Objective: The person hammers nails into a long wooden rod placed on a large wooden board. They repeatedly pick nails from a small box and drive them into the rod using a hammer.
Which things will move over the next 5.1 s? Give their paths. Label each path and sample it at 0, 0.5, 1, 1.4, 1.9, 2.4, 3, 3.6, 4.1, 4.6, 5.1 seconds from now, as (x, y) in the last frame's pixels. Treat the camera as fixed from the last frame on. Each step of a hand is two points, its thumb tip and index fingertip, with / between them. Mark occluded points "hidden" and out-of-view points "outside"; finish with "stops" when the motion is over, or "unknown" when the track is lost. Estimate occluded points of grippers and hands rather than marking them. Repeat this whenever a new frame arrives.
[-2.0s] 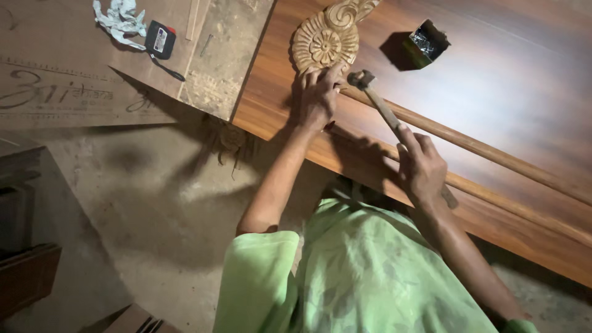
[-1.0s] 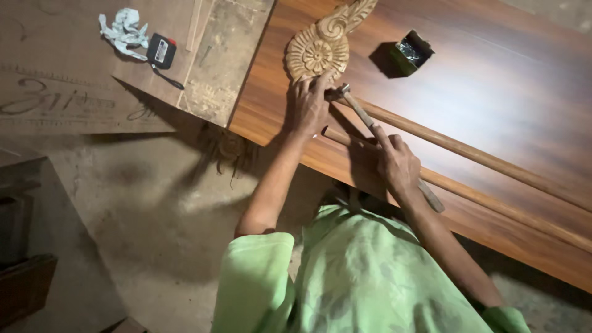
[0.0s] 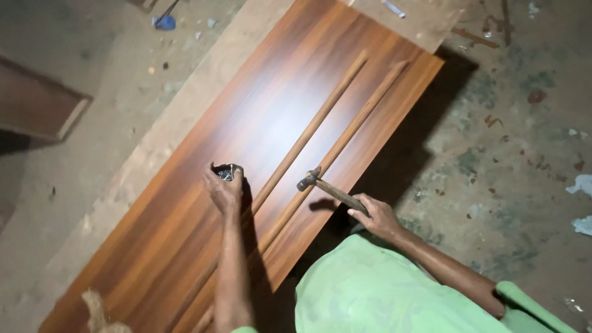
wooden-handled hammer: (333, 191) (373, 144) (369, 59) (363, 42) (371, 48) (379, 52) (420, 40) (396, 72) (397, 64) (404, 56) (418, 56)
small open box of nails: (227, 173) (234, 161) (231, 159) (232, 153) (249, 150) stops
long wooden rod: (274, 181) (274, 181) (274, 181) (274, 181) (274, 181) (278, 194) (278, 190) (276, 189) (282, 185) (276, 183) (280, 178)
left hand: (237, 173)/(210, 168) (227, 157)/(220, 156) (225, 157)/(221, 155) (218, 150)/(215, 149) (335, 94)/(333, 89) (363, 68)/(363, 70) (359, 75)/(361, 77) (359, 78)/(358, 77) (353, 78)/(351, 71) (357, 87)/(350, 87) (357, 86)/(351, 87)
right hand: (351, 214)/(354, 203) (378, 168)/(388, 160) (382, 85)/(387, 70) (377, 66)/(374, 46) (387, 72)/(390, 51) (402, 67)/(403, 55) (439, 61)/(432, 48) (425, 84)/(412, 69) (430, 76)/(419, 60) (433, 68)/(428, 52) (438, 70)/(432, 58)

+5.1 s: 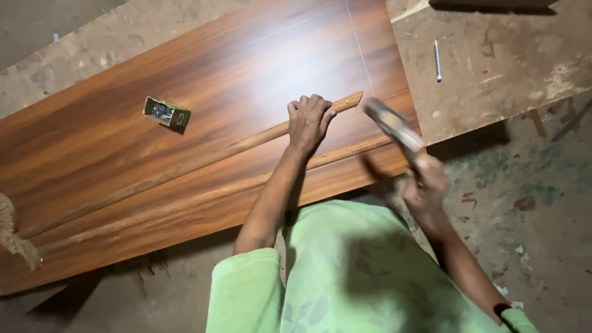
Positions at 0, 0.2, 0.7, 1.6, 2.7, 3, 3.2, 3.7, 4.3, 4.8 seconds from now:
wooden-handled hammer: (403, 137) (378, 127) (404, 129) (365, 114) (341, 158) (391, 168) (376, 187) (380, 161) (399, 165) (396, 162)
long wooden rod: (192, 165) (189, 170) (191, 168) (172, 182) (194, 183) (194, 183) (194, 183) (194, 183) (194, 183) (196, 163)
left hand: (335, 112)/(330, 108) (335, 114)/(329, 106) (303, 113)/(297, 99) (268, 136)/(259, 123) (314, 112)/(312, 108) (214, 106)/(213, 101) (162, 132)/(163, 128) (233, 130)/(236, 133) (284, 117)/(288, 113) (301, 118)/(301, 118)
right hand: (410, 167)/(410, 154) (394, 157)/(396, 136) (411, 168)/(421, 149) (385, 138)/(382, 120) (358, 197)/(364, 176) (395, 203)/(404, 186) (380, 215)/(390, 198) (386, 194)/(394, 175) (398, 200)/(409, 182) (396, 199)/(408, 180)

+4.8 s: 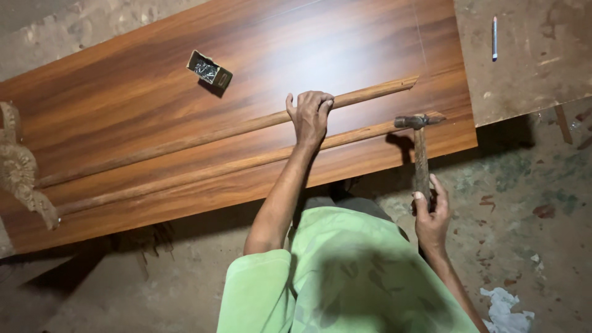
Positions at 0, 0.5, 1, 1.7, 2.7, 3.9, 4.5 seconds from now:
wooden-handled hammer: (421, 157) (410, 149) (367, 127) (370, 135) (381, 136) (389, 140) (355, 120)
long wooden rod: (227, 131) (229, 131) (222, 135) (221, 141) (213, 141) (216, 129) (209, 133)
left hand: (330, 101)/(330, 101) (331, 103)/(331, 103) (330, 104)/(329, 101) (319, 105)/(320, 87) (303, 94)/(304, 85) (321, 97)/(320, 98) (322, 101)/(320, 97)
right hand: (417, 194)/(431, 177) (412, 184)/(425, 163) (387, 159)/(381, 136) (388, 161)/(388, 140) (400, 168)/(404, 151) (398, 175)/(408, 155) (377, 153)/(372, 130)

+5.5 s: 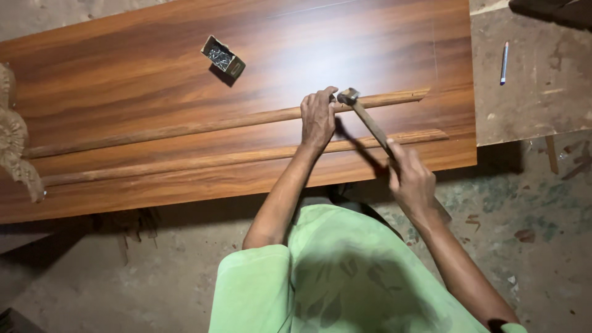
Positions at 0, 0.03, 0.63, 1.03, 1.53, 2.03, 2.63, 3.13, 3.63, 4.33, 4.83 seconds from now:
wooden-handled hammer: (374, 130) (372, 129) (380, 125) (385, 123) (390, 129) (376, 119) (381, 135) (418, 153) (425, 163) (407, 156) (385, 149)
long wooden rod: (228, 123) (228, 123) (228, 123) (225, 124) (256, 132) (256, 132) (256, 132) (256, 132) (256, 132) (267, 127) (265, 128)
left hand: (331, 104)/(335, 88) (331, 104)/(335, 88) (332, 101)/(334, 86) (332, 101)/(334, 90) (295, 89)/(296, 77) (237, 75)/(235, 73) (217, 51)/(215, 52) (279, 103)/(281, 96) (298, 114)/(303, 110) (315, 118)/(315, 118) (316, 118)/(316, 118)
right hand: (392, 163)/(392, 139) (390, 162)/(390, 138) (398, 162)/(403, 143) (397, 156)/(400, 135) (395, 166)/(404, 146) (384, 158)/(394, 138) (388, 170)/(397, 151) (412, 192)/(424, 176) (415, 199)/(431, 183) (402, 194)/(417, 175) (390, 187)/(401, 167)

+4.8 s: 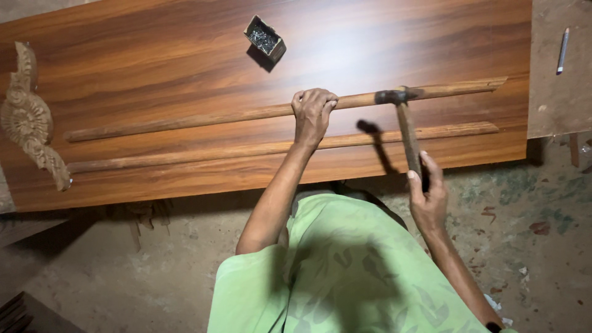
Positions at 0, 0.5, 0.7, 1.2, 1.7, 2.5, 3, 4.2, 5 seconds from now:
wooden-handled hammer: (408, 134) (370, 126) (368, 125) (369, 120) (376, 116) (399, 123) (397, 123) (414, 136) (415, 138)
long wooden rod: (287, 110) (282, 112) (280, 111) (280, 110) (280, 108) (294, 113) (321, 96) stops
left hand: (335, 101)/(335, 101) (332, 104)/(332, 100) (332, 102)/(335, 101) (323, 101)/(326, 90) (325, 101)/(324, 91) (347, 94)/(349, 91) (261, 52)/(249, 40) (275, 81)/(271, 68) (282, 93)/(286, 85)
right hand: (412, 173)/(424, 153) (389, 163)/(389, 138) (386, 162)/(384, 138) (391, 159)/(386, 133) (396, 152)/(398, 129) (402, 159)/(412, 138) (402, 164)/(413, 141) (411, 173)/(425, 154) (414, 172)/(428, 152)

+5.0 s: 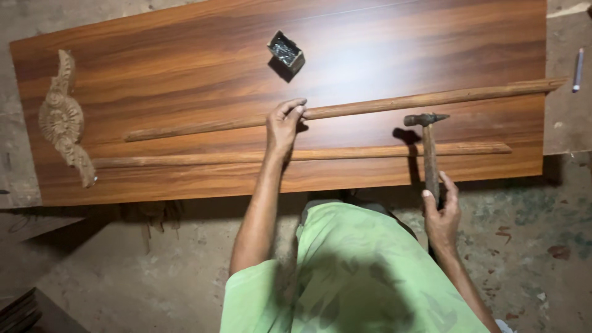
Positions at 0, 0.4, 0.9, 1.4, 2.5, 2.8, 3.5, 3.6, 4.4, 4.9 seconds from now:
wooden-handled hammer: (430, 157) (427, 156) (429, 154) (430, 155) (347, 134) (345, 132) (345, 131) (343, 130) (359, 130) (369, 134)
long wooden rod: (342, 110) (342, 110) (342, 110) (347, 109) (336, 113) (332, 112) (332, 114) (331, 112) stops
right hand: (428, 191)/(443, 172) (424, 194)/(441, 173) (427, 191)/(443, 171) (427, 193)/(444, 173) (369, 163)/(361, 141) (368, 163)/(361, 139) (375, 165)/(368, 142) (373, 165)/(363, 140) (380, 160)/(379, 144) (370, 165)/(375, 144)

